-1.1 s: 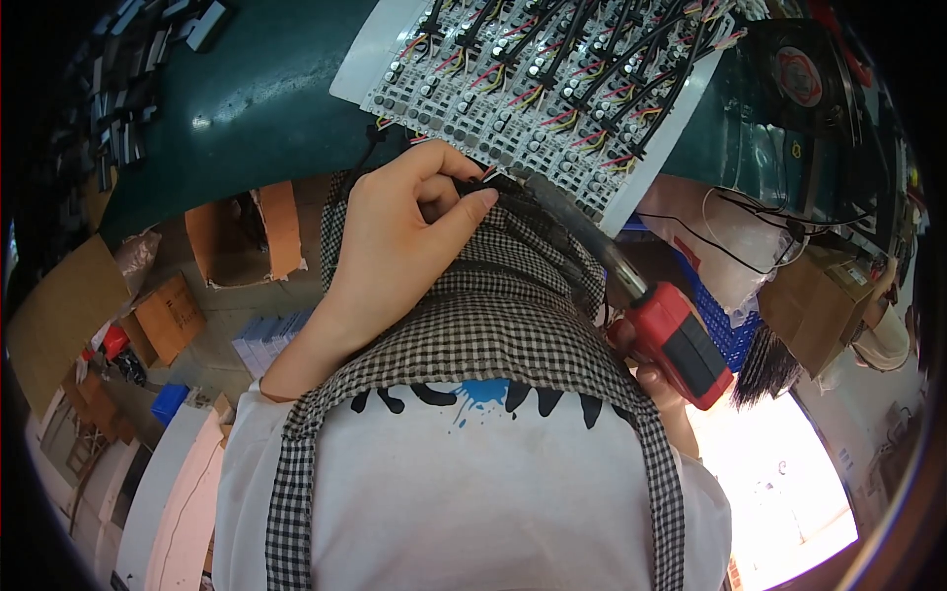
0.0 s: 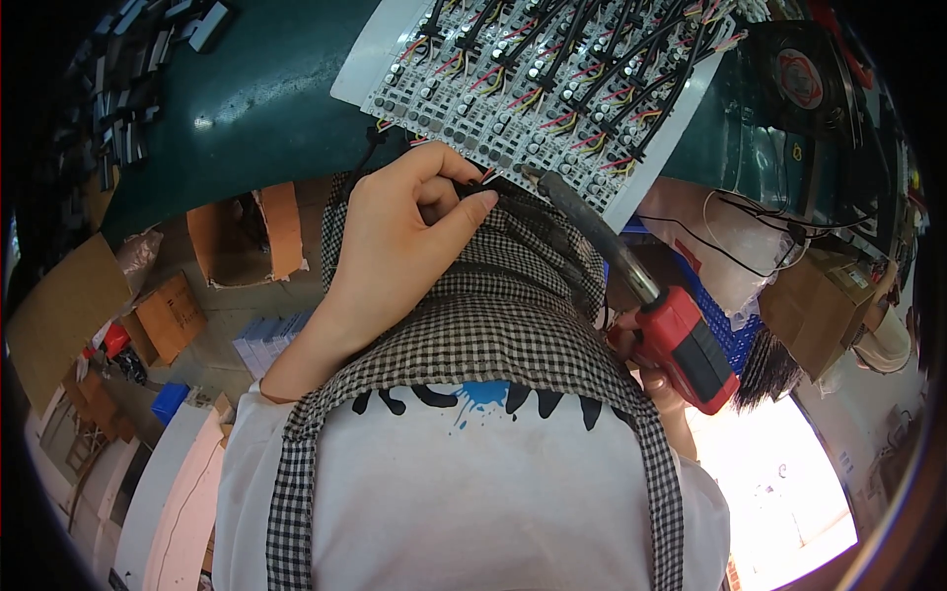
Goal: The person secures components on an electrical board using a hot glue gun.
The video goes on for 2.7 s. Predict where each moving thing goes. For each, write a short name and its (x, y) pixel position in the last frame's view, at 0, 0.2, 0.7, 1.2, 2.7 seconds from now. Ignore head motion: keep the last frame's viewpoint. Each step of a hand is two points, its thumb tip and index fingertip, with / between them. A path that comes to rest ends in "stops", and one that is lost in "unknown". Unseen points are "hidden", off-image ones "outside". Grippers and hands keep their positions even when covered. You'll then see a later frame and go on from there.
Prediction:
left hand: (482, 199)/(465, 187) (483, 200)/(466, 188) (485, 203)/(468, 187) (489, 191)/(474, 176) (479, 171)/(473, 170)
right hand: (634, 377)/(656, 293) (634, 379)/(658, 293) (634, 378)/(657, 291) (643, 384)/(639, 297) (659, 383)/(649, 296)

